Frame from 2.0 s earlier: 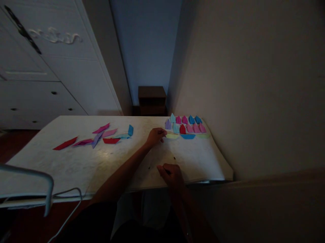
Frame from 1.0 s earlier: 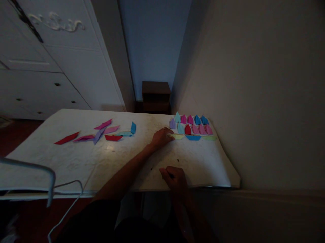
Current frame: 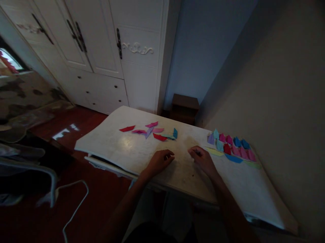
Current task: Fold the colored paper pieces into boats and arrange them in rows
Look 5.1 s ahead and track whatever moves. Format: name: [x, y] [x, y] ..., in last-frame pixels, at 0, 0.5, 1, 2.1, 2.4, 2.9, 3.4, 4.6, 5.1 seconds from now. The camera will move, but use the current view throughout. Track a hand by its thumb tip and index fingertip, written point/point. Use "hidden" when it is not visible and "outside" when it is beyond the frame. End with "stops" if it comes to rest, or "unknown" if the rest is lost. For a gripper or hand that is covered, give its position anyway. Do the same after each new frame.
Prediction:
light blue paper boat: [168, 135] [167, 136] [171, 135] [220, 161] [239, 169] [252, 172] [253, 169] [257, 172] [257, 172]
left hand: [174, 157]/[175, 156] [164, 155]/[165, 156] [164, 155]/[164, 156] [164, 153]/[162, 153] stops
right hand: [190, 150]/[190, 153] [170, 138]/[169, 135] [174, 136]/[172, 136] [230, 164]/[222, 159] [252, 173]/[243, 168] [261, 176]/[252, 167] [250, 177]/[246, 171] [253, 179]/[251, 173] [230, 179]/[226, 175]

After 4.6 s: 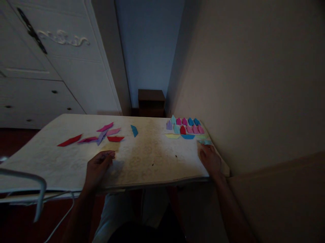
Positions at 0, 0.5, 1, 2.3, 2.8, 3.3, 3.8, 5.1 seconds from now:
magenta paper boat: [88, 140] [88, 140] [88, 140] [87, 143] [125, 148] [180, 145] [190, 145] [192, 142]
left hand: [114, 154]/[114, 153] [114, 155]/[114, 155] [104, 157]/[107, 157] [77, 149]/[85, 144] [115, 149]/[116, 148] [173, 144]/[171, 146] [188, 141]/[186, 143] [191, 144]/[188, 140]
right hand: [202, 150]/[201, 145] [185, 157]/[184, 154] [160, 161]/[162, 159] [158, 158]/[161, 156] [161, 159]/[161, 158] [184, 162]/[181, 160] [189, 164]/[184, 162] [187, 163]/[183, 163]

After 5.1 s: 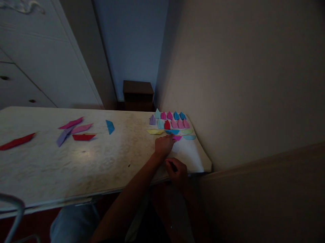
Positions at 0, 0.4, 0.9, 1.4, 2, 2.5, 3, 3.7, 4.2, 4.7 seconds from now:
blue paper boat: [110, 126] [110, 126] [110, 126] [110, 128] [113, 140] [123, 163] [155, 149] [156, 143] [156, 139] [157, 139]
left hand: [175, 141]/[172, 136] [165, 146]/[162, 141] [113, 166]/[116, 159] [96, 167]/[101, 163] [94, 167]/[99, 163] [91, 167]/[96, 164] stops
right hand: [168, 162]/[164, 162] [166, 158]/[163, 158] [128, 150]/[126, 147] [110, 135]/[109, 130] [115, 142]/[113, 140] [127, 167]/[125, 168] [161, 151]/[157, 148] [151, 152]/[154, 143] [150, 147]/[155, 138] [147, 153]/[151, 143]

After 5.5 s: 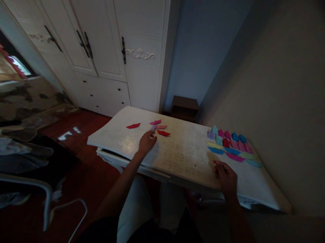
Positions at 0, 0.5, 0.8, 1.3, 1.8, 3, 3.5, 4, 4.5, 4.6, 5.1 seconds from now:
lavender paper boat: [154, 128] [154, 130] [155, 131] [155, 131] [153, 131] [196, 142] [240, 160] [257, 170] [258, 170] [258, 170] [261, 169]
left hand: [156, 137]/[156, 134] [152, 134]/[152, 134] [149, 134]/[150, 135] [152, 135]/[151, 131] [151, 133]/[149, 132] [193, 147]/[190, 147] [230, 160]/[231, 158] [248, 166]/[249, 168] [255, 170]/[251, 165] [255, 171]/[252, 168] [259, 169]/[257, 170]
right hand: [217, 162]/[213, 162] [212, 163]/[210, 163] [211, 163]/[209, 163] [211, 162]/[209, 164] [210, 162]/[209, 163] [210, 164]/[205, 163] [212, 172]/[206, 172] [217, 178]/[213, 179] [213, 179]/[210, 180] [214, 179]/[211, 179] [217, 179]/[213, 179]

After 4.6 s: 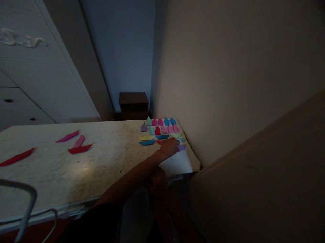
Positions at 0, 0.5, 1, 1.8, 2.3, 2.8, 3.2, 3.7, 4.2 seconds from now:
red paper boat: [80, 149] [80, 149] [80, 149] [80, 149] [80, 149] [78, 154] [75, 161] [126, 155] [163, 153]
left hand: [179, 150]/[178, 147] [182, 147]/[181, 148] [169, 145]/[169, 146] [92, 168]/[95, 169] [90, 174]/[94, 175] [89, 174]/[93, 174] [89, 173]/[93, 174] [87, 172]/[90, 173] [87, 169]/[90, 170]
right hand: [143, 179]/[142, 179] [143, 178]/[143, 179] [145, 180]/[147, 186] [138, 174]/[138, 174] [92, 158]/[91, 150] [84, 156]/[84, 153] [83, 159]/[85, 157] [130, 155]/[133, 152] [167, 154]/[169, 151]

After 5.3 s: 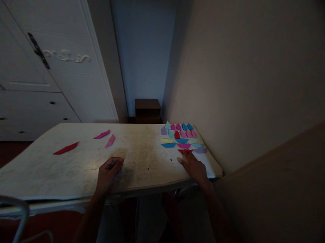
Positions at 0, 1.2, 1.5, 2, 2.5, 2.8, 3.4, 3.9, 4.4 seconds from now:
red paper boat: [66, 148] [66, 148] [67, 151] [75, 154] [96, 160] [131, 161] [171, 154] [172, 151] [171, 151]
left hand: [123, 160]/[122, 161] [111, 159]/[112, 161] [70, 154]/[67, 149] [70, 157]/[70, 154] [92, 166]/[92, 160] [127, 167]/[126, 162] [170, 157]/[170, 153] [171, 154]/[169, 150] [171, 153]/[169, 145]
right hand: [180, 159]/[183, 151] [159, 165]/[162, 173] [161, 166]/[163, 172] [162, 165]/[165, 171] [161, 164]/[165, 171] [161, 164]/[164, 172] [159, 172]/[164, 181] stops

